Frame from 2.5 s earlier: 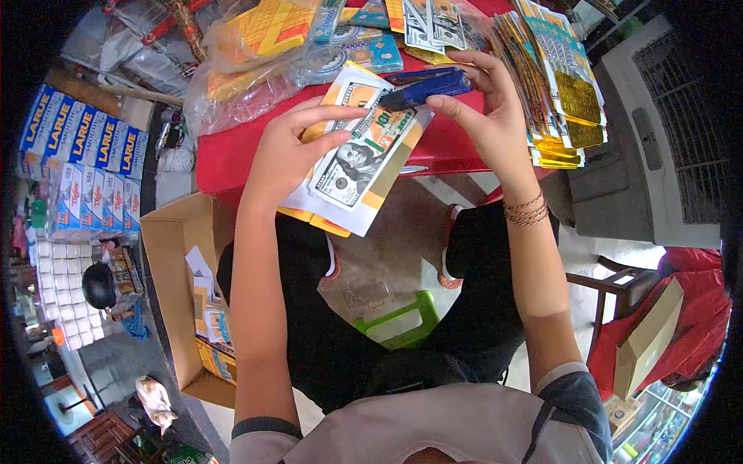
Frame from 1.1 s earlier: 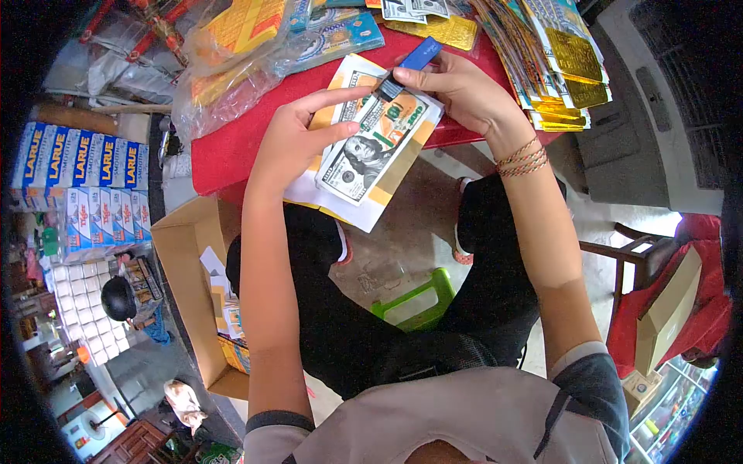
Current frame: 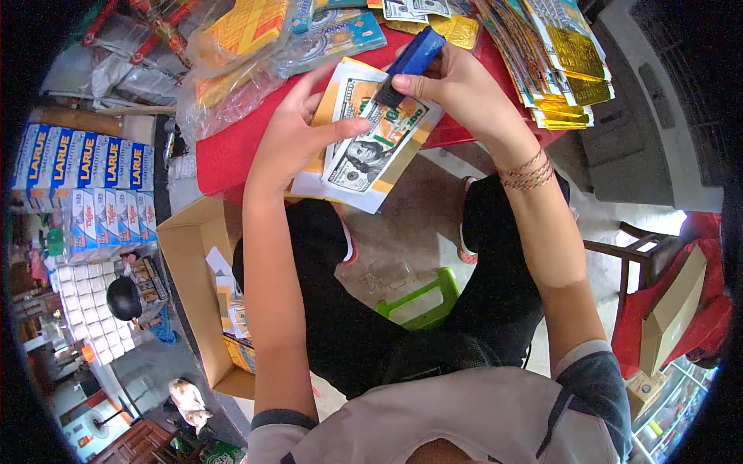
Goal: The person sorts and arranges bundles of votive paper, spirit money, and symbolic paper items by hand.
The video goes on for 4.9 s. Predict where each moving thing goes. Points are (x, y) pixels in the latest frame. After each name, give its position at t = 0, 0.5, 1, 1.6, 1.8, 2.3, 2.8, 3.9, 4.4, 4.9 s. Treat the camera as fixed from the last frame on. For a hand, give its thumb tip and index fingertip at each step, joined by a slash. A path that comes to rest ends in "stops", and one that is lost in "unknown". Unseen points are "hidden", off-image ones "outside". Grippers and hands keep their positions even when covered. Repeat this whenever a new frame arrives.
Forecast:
blue stapler: (410, 66) (407, 64) (436, 34) (415, 60) (417, 60) (421, 62) (421, 62) (421, 62) hidden hidden
votive paper bundle with imitation dollar bills: (369, 137) (368, 141) (363, 142) (327, 111) (309, 93) (301, 98) (305, 123) (335, 135) stops
plastic packet of gold foil cards: (453, 30) (453, 30) (453, 30) (453, 30) (453, 30) (453, 30) (453, 30) (438, 29) (400, 64) (409, 69)
left hand: (368, 123)/(351, 71) (394, 111)/(364, 80) (379, 113)/(364, 82) (316, 67)/(301, 52) (286, 62)/(273, 53) (254, 70)/(250, 62) (244, 124)/(222, 112) (275, 99)/(274, 91) (334, 65)/(340, 61) (355, 87)/(356, 72)
right hand: (389, 82)/(403, 71) (384, 88)/(405, 68) (421, 34)/(424, 27) (413, 48)/(413, 27) (377, 76)/(372, 69) (371, 110)/(373, 86) (430, 48)/(435, 35) (454, 18)/(458, 0) (430, 49)/(424, 32) (439, 51)/(426, 34)

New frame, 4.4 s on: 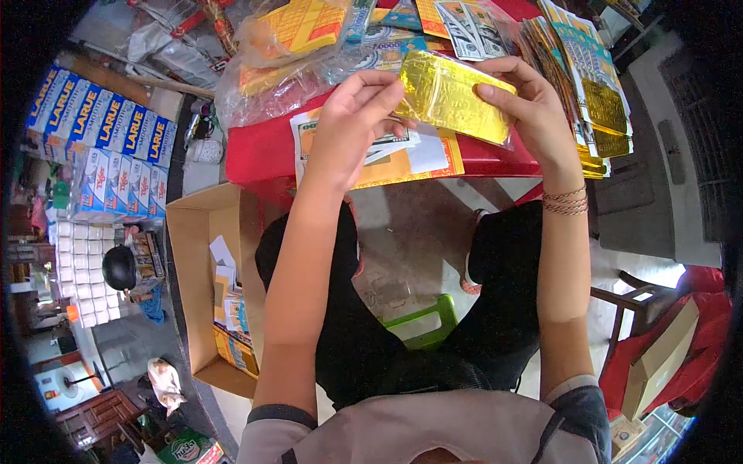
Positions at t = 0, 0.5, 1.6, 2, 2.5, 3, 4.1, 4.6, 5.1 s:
votive paper bundle with imitation dollar bills: (392, 151) (392, 151) (392, 151) (392, 151) (392, 151) (392, 151) (392, 151) (392, 151) (367, 138)
plastic packet of gold foil cards: (455, 97) (465, 104) (453, 107) (443, 113) (433, 103) (456, 97) (492, 56) stops
gold foil card: hidden hidden hidden hidden hidden (379, 84) (415, 78) (476, 80) (487, 126)
left hand: (394, 85)/(397, 81) (412, 110)/(413, 96) (399, 92)/(402, 88) (409, 106)/(396, 103) (386, 91)/(380, 93) (360, 76)/(351, 77) (355, 72)/(377, 68) (417, 118)/(401, 91) (421, 170)/(429, 119)
right hand: (483, 88)/(478, 70) (490, 92)/(481, 73) (476, 99)/(469, 82) (464, 104)/(461, 90) (460, 100)/(461, 87) (478, 90)/(477, 76) (459, 86)/(453, 67) (512, 62)/(486, 49) (507, 83)/(475, 77)

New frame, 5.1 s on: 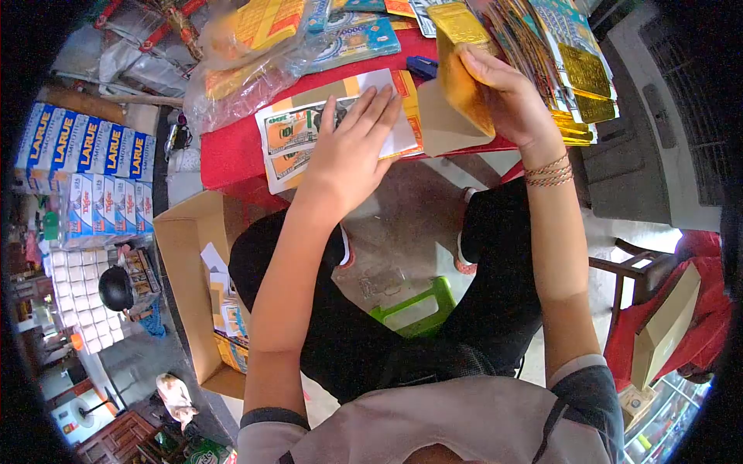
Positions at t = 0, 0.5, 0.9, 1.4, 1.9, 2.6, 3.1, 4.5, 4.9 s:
votive paper bundle with imitation dollar bills: (331, 125) (317, 136) (320, 134) (331, 122) (330, 118) (347, 127) stops
gold foil card: (457, 99) (405, 104) (398, 106) (396, 106) (393, 103) (380, 109) (369, 98) (405, 122) (405, 122)
stack of blue 500000 spirit money notes: hidden hidden hidden hidden hidden hidden hidden (337, 60) (360, 73)
clear plastic sleeve: hidden hidden hidden hidden hidden hidden hidden (348, 64) (372, 77)
pile of orange votive sheets and dollar notes: (418, 10) (418, 10) (418, 10) (418, 10) (418, 10) outside outside (425, 1) (425, 1)
left hand: (395, 153)/(397, 99) (390, 167)/(371, 92) (359, 171)/(342, 112) (363, 166)/(364, 127) (360, 160)/(363, 132) (389, 161)/(381, 144) (399, 150)/(387, 138) (334, 66)/(340, 51) (382, 59)/(370, 45)
right hand: (475, 51)/(440, 49) (417, 76)/(419, 91) (394, 83)/(394, 72) (384, 81)/(389, 58) (396, 83)/(403, 55) (376, 38)/(381, 20) outside (418, 66)/(414, 64) (432, 69)/(431, 55)

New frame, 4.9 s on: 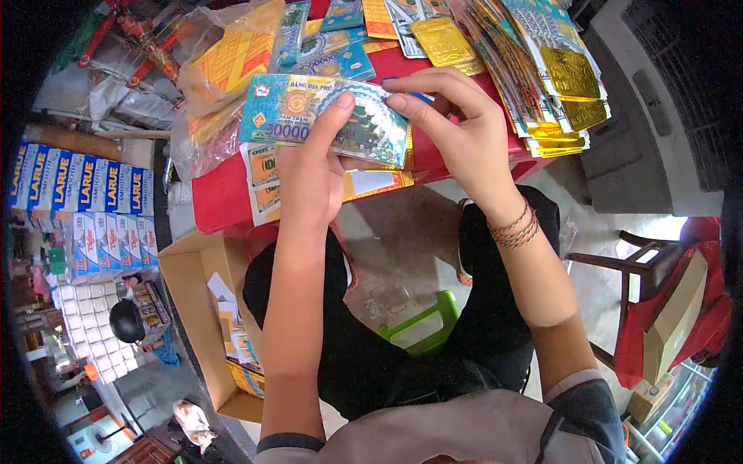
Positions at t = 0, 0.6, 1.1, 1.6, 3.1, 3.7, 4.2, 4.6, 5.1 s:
stack of blue 500000 spirit money notes: (326, 118) (321, 124) (321, 130) (324, 137) (345, 146) (328, 126) (288, 117) (289, 116) (287, 123)
clear plastic sleeve: (339, 121) (335, 126) (333, 134) (337, 140) (352, 137) (339, 125) (297, 115) (297, 115) (296, 122)
left hand: (346, 101)/(335, 83) (346, 108)/(337, 88) (347, 115)/(338, 98) (338, 115)/(350, 103) (372, 120)/(375, 108) (344, 106)/(349, 100) (283, 96)/(304, 78) (281, 98)/(315, 78) (278, 105)/(297, 65)
right hand: (400, 104)/(398, 88) (394, 107)/(396, 97) (395, 116)/(397, 111) (416, 118)/(391, 123) (393, 124)/(415, 83) (396, 124)/(423, 96) (407, 115)/(404, 109) (400, 112)/(397, 103) (392, 122)/(381, 109)

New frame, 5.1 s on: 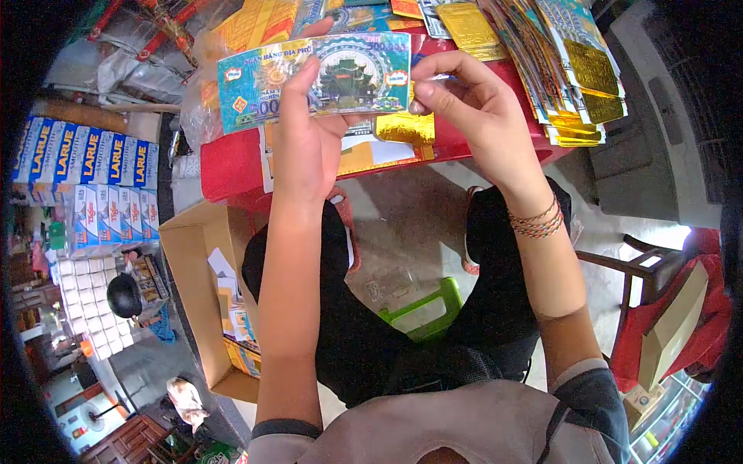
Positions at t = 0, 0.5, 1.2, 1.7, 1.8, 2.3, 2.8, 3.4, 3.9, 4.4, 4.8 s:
stack of blue 500000 spirit money notes: (315, 81) (313, 83) (336, 93) (332, 96) (331, 96) (330, 91) (405, 89) (422, 134) (332, 104) (353, 82) (360, 82)
clear plastic sleeve: (323, 81) (319, 84) (328, 93) (322, 94) (320, 95) (301, 90) (192, 130) hidden hidden hidden hidden
left hand: (308, 61)/(328, 27) (286, 61)/(306, 26) (280, 64)/(318, 38) (260, 67)/(299, 48) (263, 67)/(302, 48) (235, 73)/(271, 49) (136, 139)/(145, 117) (160, 143)/(138, 143) (310, 63)/(333, 33) (332, 59)/(356, 40) (353, 68)/(339, 52)
right hand: (423, 89)/(411, 77) (405, 101)/(394, 87) (404, 101)/(395, 96) (400, 109)/(394, 102) (397, 107)/(395, 99) (413, 96)/(408, 86) (487, 60)/(453, 48) (474, 79)/(445, 75) (422, 87)/(403, 93) (393, 104)/(403, 110) (392, 110)/(405, 107)

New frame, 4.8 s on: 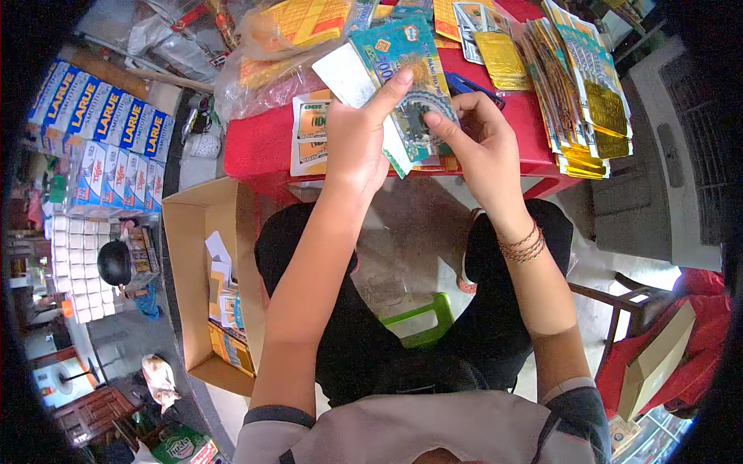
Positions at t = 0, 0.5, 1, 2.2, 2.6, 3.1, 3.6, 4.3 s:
stack of blue 500000 spirit money notes: (409, 88) (419, 87) (422, 76) (405, 85) (400, 88) (423, 88) (449, 79) (516, 75)
white paper slip: (354, 87) (362, 103) (242, 158) (245, 141) stops
left hand: (408, 74)/(394, 58) (369, 58)/(379, 54) (235, 130)/(231, 133) (263, 78)/(271, 67) (365, 82)/(371, 82) (356, 80)/(354, 79) (344, 81)/(342, 64) (339, 78)/(337, 65)
right hand: (432, 118)/(443, 118) (446, 106)/(446, 108) (451, 97)/(445, 96) (440, 102)/(435, 101) (433, 108)/(429, 111) (442, 99)/(439, 94) (465, 91)/(462, 84) (534, 86)/(511, 46)

